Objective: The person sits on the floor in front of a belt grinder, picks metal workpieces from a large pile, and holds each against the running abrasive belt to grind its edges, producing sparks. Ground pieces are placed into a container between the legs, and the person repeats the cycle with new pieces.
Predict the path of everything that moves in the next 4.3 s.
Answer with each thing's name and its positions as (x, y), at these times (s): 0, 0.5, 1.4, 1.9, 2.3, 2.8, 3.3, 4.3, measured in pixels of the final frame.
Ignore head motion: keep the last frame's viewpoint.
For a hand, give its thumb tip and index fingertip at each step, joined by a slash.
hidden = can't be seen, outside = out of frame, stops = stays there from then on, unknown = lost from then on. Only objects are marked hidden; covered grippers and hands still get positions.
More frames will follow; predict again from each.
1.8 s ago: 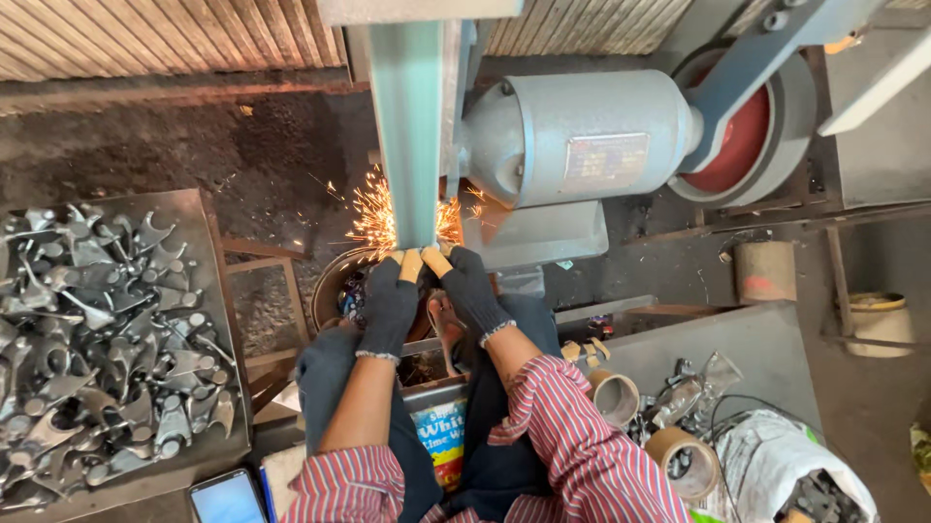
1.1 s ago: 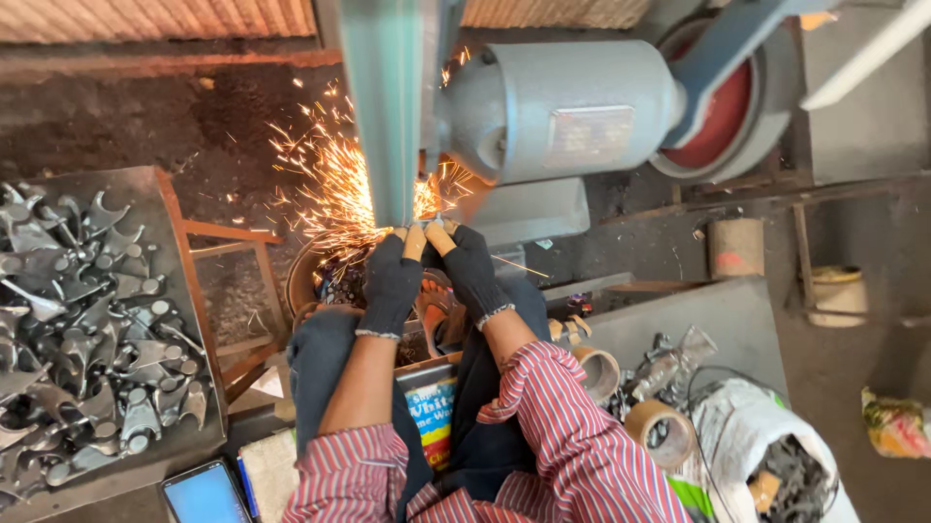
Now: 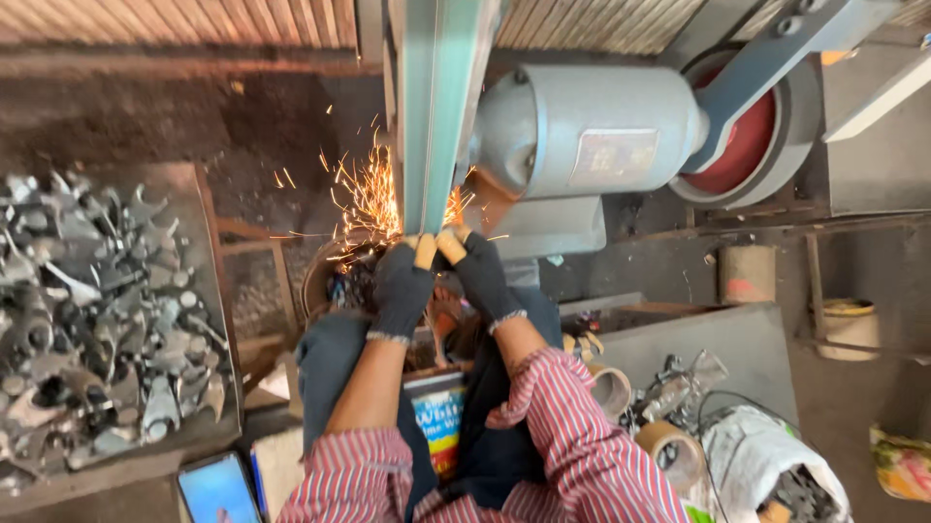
forked metal workpiece: (433, 237) (388, 292) hidden hidden hidden hidden hidden hidden
forked metal workpiece: hidden hidden (428, 319) (421, 235) (451, 229) (435, 249) (440, 234) hidden
left hand: (432, 246)/(422, 246) (214, 228)/(210, 236) (444, 338)/(436, 317) (414, 236)/(415, 239) (443, 245)/(448, 236) (423, 262)/(427, 267) (439, 246)/(431, 242) (208, 250)/(208, 254)
right hand: (441, 235)/(436, 248) (435, 304)/(437, 282) (445, 305)/(436, 319) (424, 238)/(418, 248) (463, 238)/(458, 231) (447, 265)/(438, 254) (451, 239)/(442, 244) (400, 371)/(404, 341)

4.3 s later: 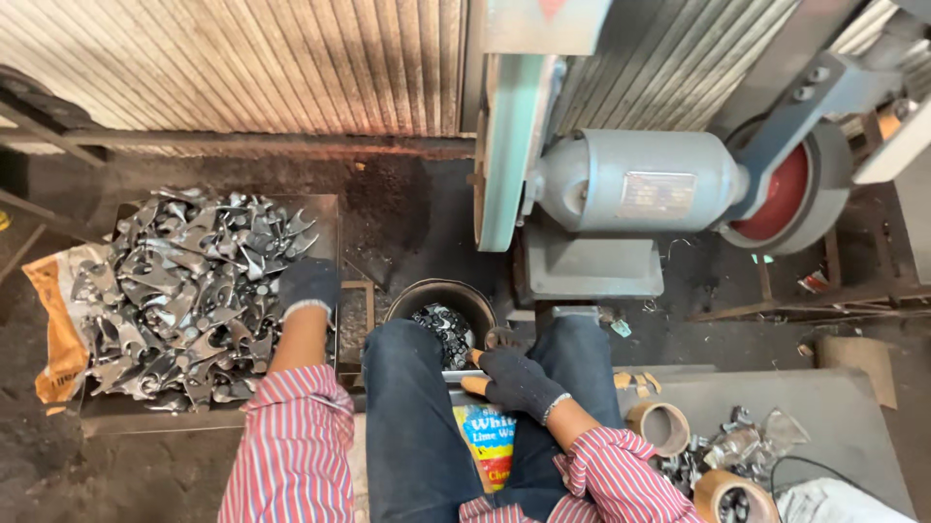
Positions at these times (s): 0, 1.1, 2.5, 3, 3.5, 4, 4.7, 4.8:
forked metal workpiece: (298, 247) (298, 247) (298, 247) (298, 247) (337, 257) (380, 268) (489, 265) (492, 268)
left hand: (332, 267)/(330, 272) (484, 285)/(491, 295) (494, 272)/(491, 270) (511, 272)/(506, 276) (330, 230)/(327, 240) (372, 277)/(362, 258) (489, 269)/(494, 271) (487, 269)/(487, 266)
right hand: (464, 382)/(470, 360) (499, 284)/(486, 285) (503, 269)/(497, 273) (521, 268)/(512, 273) (478, 348)/(481, 334) (447, 354)/(448, 337) (498, 269)/(492, 269) (497, 268)/(490, 269)

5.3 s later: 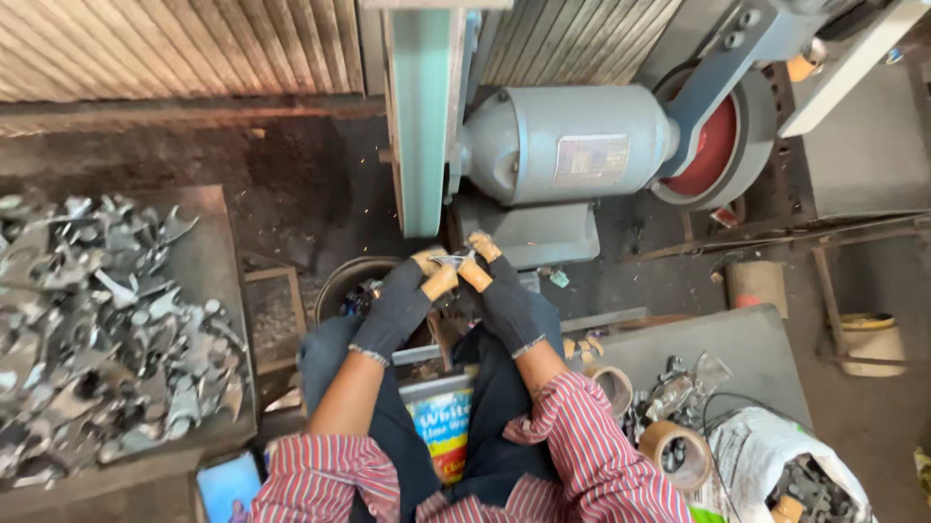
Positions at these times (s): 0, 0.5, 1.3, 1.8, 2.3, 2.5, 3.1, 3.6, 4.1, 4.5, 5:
forked metal workpiece: (452, 260) (426, 245) (428, 276) hidden hidden hidden hidden hidden hidden hidden hidden
forked metal workpiece: (175, 228) (175, 228) (175, 228) (306, 275) (423, 318) (428, 299) (436, 249) (435, 299) (425, 247) (442, 243) hidden
left hand: (448, 271)/(446, 263) (421, 257)/(428, 260) (386, 277)/(378, 265) (207, 214)/(185, 181) (421, 327)/(422, 321) (424, 311)/(428, 319) (435, 253)/(428, 258) (438, 314)/(437, 300) (425, 252)/(417, 248) (454, 253)/(444, 246) (186, 259)/(185, 259)
right hand: (466, 261)/(467, 245) (438, 254)/(432, 250) (451, 280)/(464, 259) (385, 371)/(384, 347) (442, 331)/(432, 321) (444, 310)/(436, 302) (445, 245)/(438, 256) (451, 291)/(445, 301) (433, 248)/(427, 250) (461, 246)/(453, 246) (387, 352)/(391, 324)

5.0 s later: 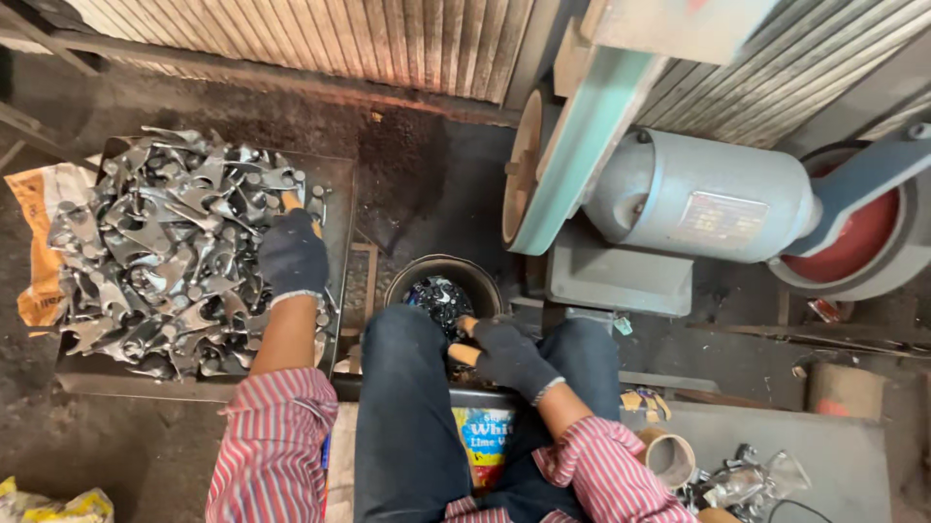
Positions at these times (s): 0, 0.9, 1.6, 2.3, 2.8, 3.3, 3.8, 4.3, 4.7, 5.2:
forked metal workpiece: hidden (515, 264) (528, 301) (518, 265) (520, 295) hidden hidden hidden hidden hidden
forked metal workpiece: hidden hidden hidden hidden hidden hidden (504, 329) (515, 266) (544, 270) (522, 266)
left hand: (308, 219)/(307, 219) (509, 266)/(503, 263) (519, 329)/(509, 281) (509, 269)/(505, 260) (439, 245)/(438, 239) (391, 240)/(375, 217) (505, 343)/(506, 330) (512, 266)/(507, 264) (543, 277)/(544, 282) (515, 276)/(520, 281)
right hand: (457, 353)/(465, 327) (521, 268)/(514, 270) (549, 301)/(542, 291) (527, 268)/(517, 281) (529, 309)/(534, 294) (461, 342)/(468, 316) (520, 327)/(503, 335) (520, 265)/(513, 272) (559, 281)/(561, 268) (532, 278)/(527, 270)

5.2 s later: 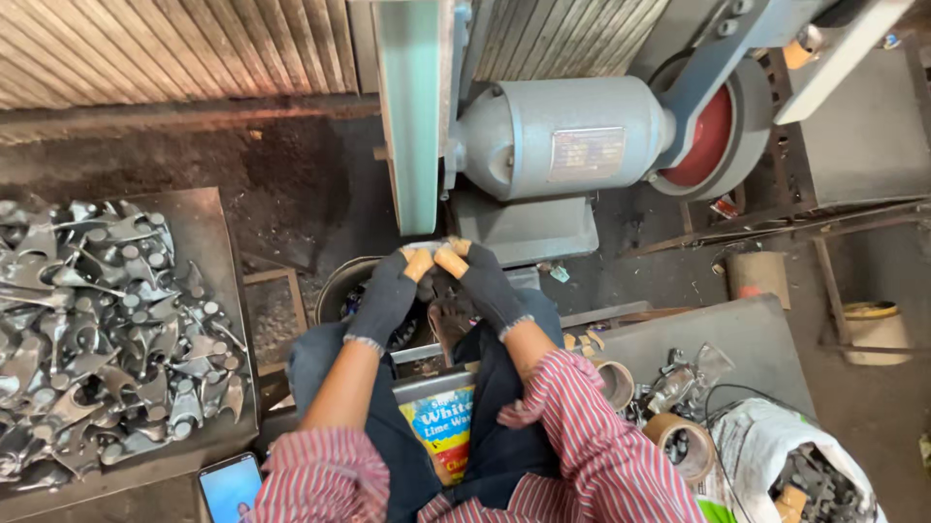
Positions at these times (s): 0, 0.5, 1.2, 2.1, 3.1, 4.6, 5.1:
forked metal workpiece: hidden hidden hidden (438, 301) (439, 248) (425, 267) hidden
left hand: (423, 259)/(431, 262) (436, 253)/(432, 253) (217, 280)/(216, 283) (429, 311)/(435, 320) (436, 247)/(436, 249) (364, 262)/(351, 252) (125, 177)/(137, 210)
right hand: (440, 255)/(435, 249) (447, 245)/(438, 249) (392, 356)/(393, 331) (457, 315)/(451, 287) (447, 248)/(439, 258) (444, 268)/(455, 248) (390, 351)/(398, 326)

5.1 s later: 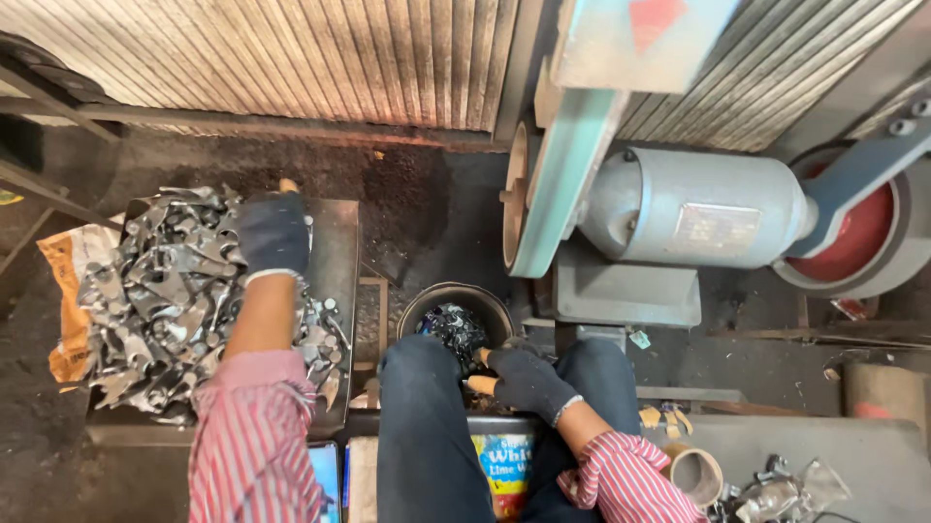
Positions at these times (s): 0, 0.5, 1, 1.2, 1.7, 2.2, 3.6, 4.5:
forked metal workpiece: hidden (505, 344) (514, 287) (526, 293) (519, 337) (516, 287) hidden hidden
left hand: (292, 183)/(291, 210) (501, 358)/(497, 346) (510, 288)/(509, 287) (519, 297)/(515, 297) (518, 350)/(516, 333) (511, 292)/(503, 288) (305, 238)/(299, 251) (514, 308)/(516, 323)
right hand: (472, 382)/(481, 359) (518, 361)/(509, 364) (522, 291)/(513, 293) (529, 295)/(524, 300) (536, 328)/(529, 332) (523, 291)/(517, 289) (473, 391)/(480, 364) (529, 309)/(518, 308)

